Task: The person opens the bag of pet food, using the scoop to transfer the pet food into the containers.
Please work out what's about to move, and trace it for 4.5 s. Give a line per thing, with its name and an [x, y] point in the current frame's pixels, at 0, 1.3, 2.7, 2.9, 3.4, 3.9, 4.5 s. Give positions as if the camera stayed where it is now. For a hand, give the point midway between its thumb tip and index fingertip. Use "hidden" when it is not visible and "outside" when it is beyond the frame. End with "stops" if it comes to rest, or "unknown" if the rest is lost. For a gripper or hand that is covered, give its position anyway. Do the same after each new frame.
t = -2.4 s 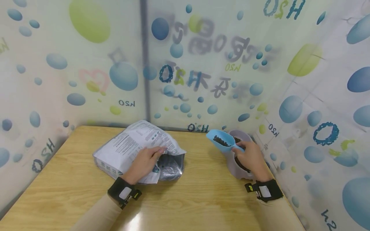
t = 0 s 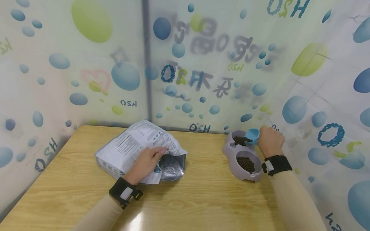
blue plastic scoop: [250, 137] [241, 135] [195, 171] [189, 172] [177, 174] [175, 171] [170, 167]
right hand: [262, 137] [249, 140] [204, 173] [197, 173] [184, 173] [181, 169] [175, 166]

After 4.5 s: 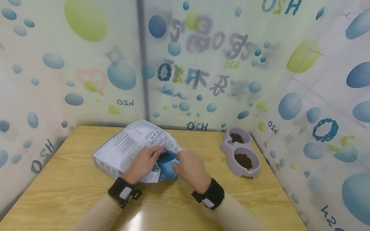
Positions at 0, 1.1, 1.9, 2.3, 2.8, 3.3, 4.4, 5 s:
blue plastic scoop: [168, 166] [167, 159] [170, 161] [171, 162] [173, 165] [174, 166] [180, 163] [183, 160]
right hand: [173, 165] [169, 161] [175, 171] [180, 172] [181, 173] [184, 173] [191, 169] [194, 166]

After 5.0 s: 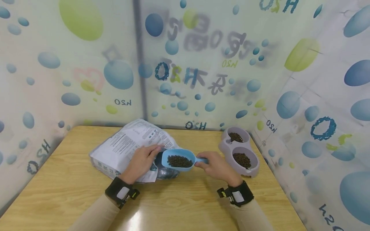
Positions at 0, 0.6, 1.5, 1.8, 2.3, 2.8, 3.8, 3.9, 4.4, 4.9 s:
blue plastic scoop: [181, 160] [185, 155] [200, 147] [212, 145] [223, 140] [230, 138] [245, 138] [245, 138] [246, 137] [248, 136]
right hand: [192, 166] [196, 162] [210, 157] [218, 153] [229, 149] [237, 149] [252, 147] [253, 147] [255, 145] [257, 142]

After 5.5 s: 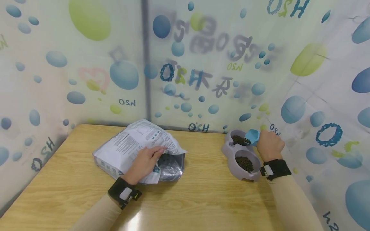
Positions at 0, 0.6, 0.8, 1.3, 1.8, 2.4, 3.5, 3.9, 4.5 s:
blue plastic scoop: [251, 137] [252, 137] [251, 137] [242, 135] [230, 135] [214, 144] stops
right hand: [261, 141] [262, 142] [259, 143] [249, 144] [233, 146] [216, 155] [214, 158] [216, 149] [195, 152]

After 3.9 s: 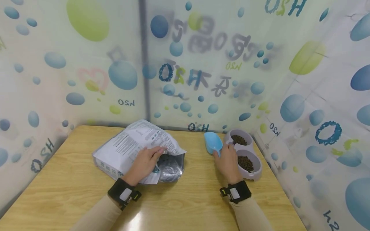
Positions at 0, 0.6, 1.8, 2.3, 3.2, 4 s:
teal and white pet food bag: [138, 151] [138, 151] [138, 152] [139, 151] [147, 150] [163, 144]
left hand: [161, 149] [161, 149] [162, 149] [162, 147] [160, 142] [161, 113]
right hand: [216, 149] [195, 152] [178, 164] [177, 157] [182, 149] [189, 129]

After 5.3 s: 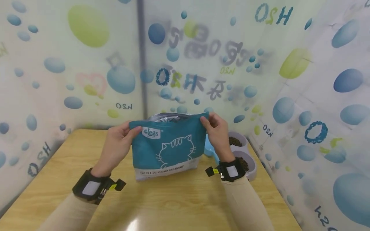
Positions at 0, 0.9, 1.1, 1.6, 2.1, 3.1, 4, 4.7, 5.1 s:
left hand: [140, 127] [138, 122] [137, 121] [139, 121] [140, 121] [144, 123] [148, 123] [154, 124] [156, 124]
right hand: [198, 118] [200, 126] [201, 126] [202, 127] [193, 125] [188, 125] [187, 125] [182, 125] [179, 126]

